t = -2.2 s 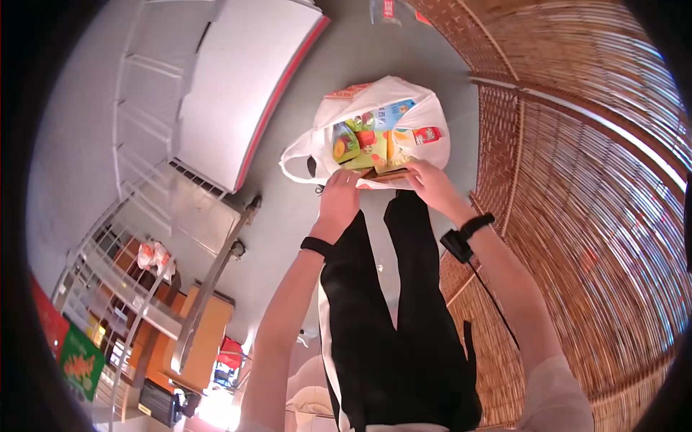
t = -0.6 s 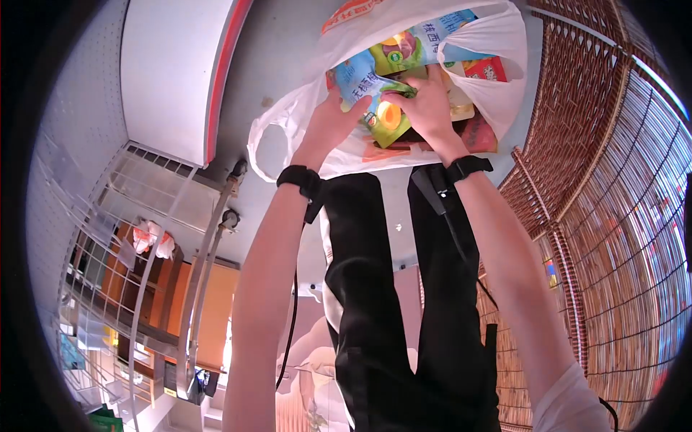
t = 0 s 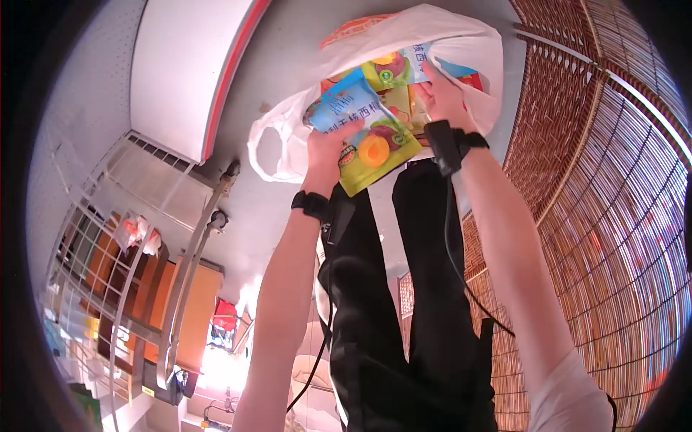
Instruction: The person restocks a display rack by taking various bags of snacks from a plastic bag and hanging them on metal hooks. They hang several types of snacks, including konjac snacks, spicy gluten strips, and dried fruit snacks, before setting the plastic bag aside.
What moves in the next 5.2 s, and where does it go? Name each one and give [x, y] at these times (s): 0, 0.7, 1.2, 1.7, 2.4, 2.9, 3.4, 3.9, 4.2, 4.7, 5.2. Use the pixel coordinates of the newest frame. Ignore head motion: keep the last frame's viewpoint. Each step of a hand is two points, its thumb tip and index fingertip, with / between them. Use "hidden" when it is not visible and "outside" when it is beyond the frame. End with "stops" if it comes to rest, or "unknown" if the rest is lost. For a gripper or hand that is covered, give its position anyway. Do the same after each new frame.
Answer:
blue and green prune pouch: [411, 67] [514, 356] hidden hidden hidden hidden hidden hidden hidden hidden hidden
blue and green prune pouch: [362, 130] outside hidden hidden hidden hidden hidden hidden hidden hidden hidden
left hand: [360, 124]/[351, 114] outside unknown
right hand: [426, 62]/[425, 60] [491, 277]/[497, 244] unknown

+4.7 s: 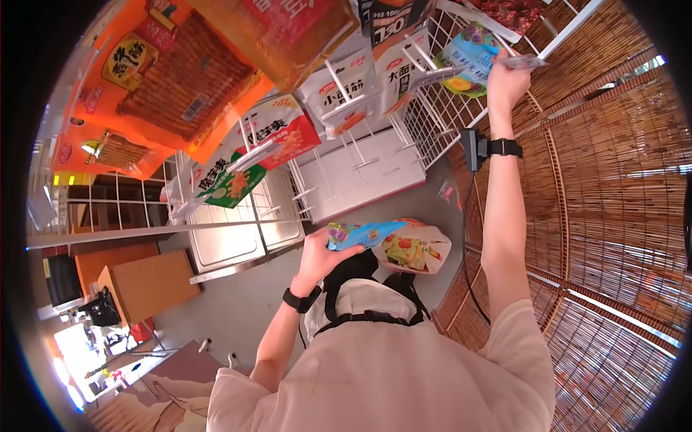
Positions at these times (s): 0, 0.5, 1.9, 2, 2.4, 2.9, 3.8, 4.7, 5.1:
blue and green prune pouch: [469, 62] [463, 65] [460, 67] [464, 59] [460, 57] [477, 41] [477, 41] [477, 41] hidden
blue and green prune pouch: [363, 234] [353, 236] [356, 229] [359, 227] [370, 210] [396, 195] [472, 89] [475, 77] [472, 72]
left hand: [360, 249]/[347, 235] [346, 250]/[334, 236] [348, 245]/[336, 229] [350, 242]/[337, 225] [362, 225]/[349, 207] [399, 207]/[390, 187] [329, 241]/[324, 233] [316, 244]/[313, 239] [313, 245]/[309, 241]
right hand: [499, 50]/[503, 52] [502, 49]/[502, 52] [504, 57]/[504, 44] [500, 53]/[501, 44] [473, 68]/[502, 49] [414, 190]/[413, 176] [490, 83]/[492, 67] [498, 67]/[506, 61] [504, 62]/[506, 57]

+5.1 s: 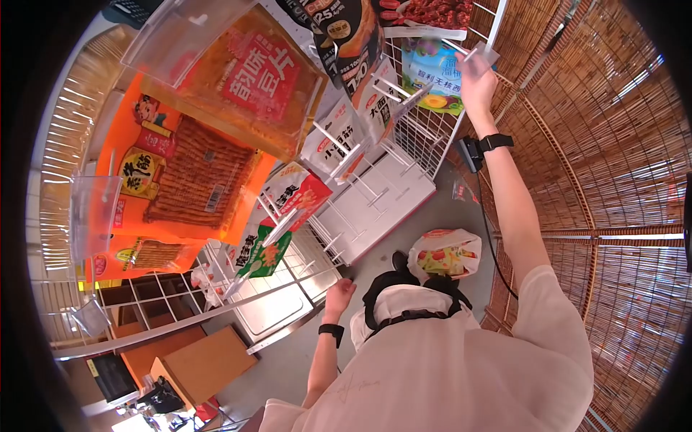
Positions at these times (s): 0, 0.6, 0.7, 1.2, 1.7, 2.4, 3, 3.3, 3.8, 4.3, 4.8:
blue and green prune pouch: [438, 78] [438, 79] [436, 78] [427, 77] [405, 149] stops
light green hawthorn snack pouch: [439, 260] [439, 260] [439, 260] [439, 260] [439, 260] [439, 260] [439, 260] [439, 260] [438, 253] [447, 256] [452, 247]
left hand: [355, 286]/[350, 283] [356, 285]/[352, 282] [357, 286]/[353, 284] [356, 288]/[352, 285] [354, 300]/[350, 298] [391, 313]/[387, 311] [434, 267]/[431, 264] [428, 265]/[427, 264] [429, 239]/[433, 233] [437, 239]/[438, 238] [433, 254]/[434, 253]
right hand: [461, 59]/[460, 55] [457, 60]/[459, 48] [457, 59]/[458, 50] [439, 45]/[448, 47] [431, 88]/[451, 55] [486, 265]/[488, 259] [465, 277]/[467, 274] [444, 258]/[447, 252] [446, 237]/[445, 232] [457, 246]/[455, 240] [462, 240]/[456, 235]

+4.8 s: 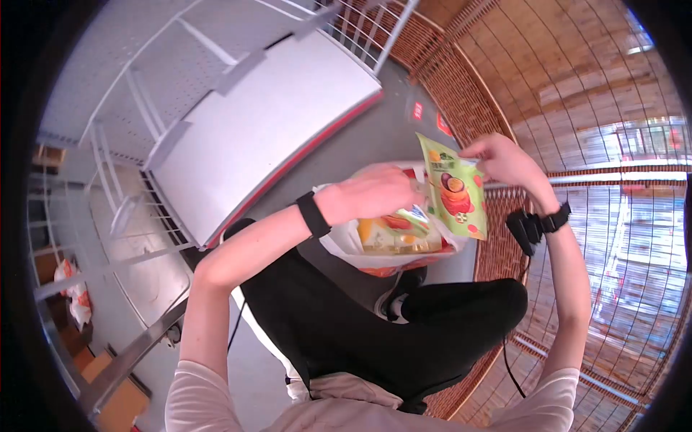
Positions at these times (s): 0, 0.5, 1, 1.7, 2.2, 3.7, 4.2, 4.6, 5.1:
light green hawthorn snack pouch: [404, 220] [168, 241] [152, 298] hidden hidden hidden hidden hidden hidden
light green hawthorn snack pouch: [454, 189] [403, 98] [336, 140] [191, 210] [118, 121] [99, 150] [106, 146] stops
left hand: [406, 205]/[408, 203] [208, 165]/[212, 144] [161, 220]/[152, 214] unknown
right hand: [480, 170]/[461, 159] [439, 62]/[422, 62] [340, 55]/[324, 65] [47, 190]/[55, 163] unknown

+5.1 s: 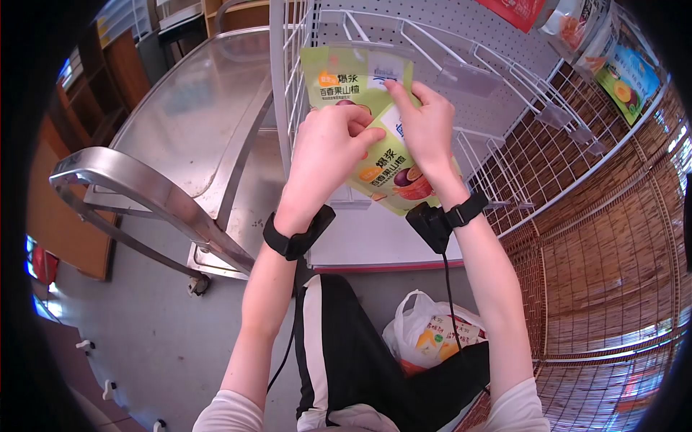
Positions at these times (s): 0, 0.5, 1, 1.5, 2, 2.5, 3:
light green hawthorn snack pouch: [351, 91] [335, 64] hidden hidden hidden hidden hidden
light green hawthorn snack pouch: [394, 164] [378, 136] [371, 119] [366, 121] [355, 117] [306, 99] [306, 99]
left hand: [380, 132]/[370, 128] [362, 86]/[362, 81] [358, 65]/[366, 58] [357, 54]/[362, 54] [376, 68]/[368, 57] [437, 202]/[443, 177] [453, 323]/[456, 321]
right hand: [390, 83]/[394, 95] [405, 111]/[406, 110] [408, 95]/[403, 95] [403, 94]/[396, 100] [392, 89]/[389, 95] [487, 239]/[484, 231] [464, 353]/[462, 346]

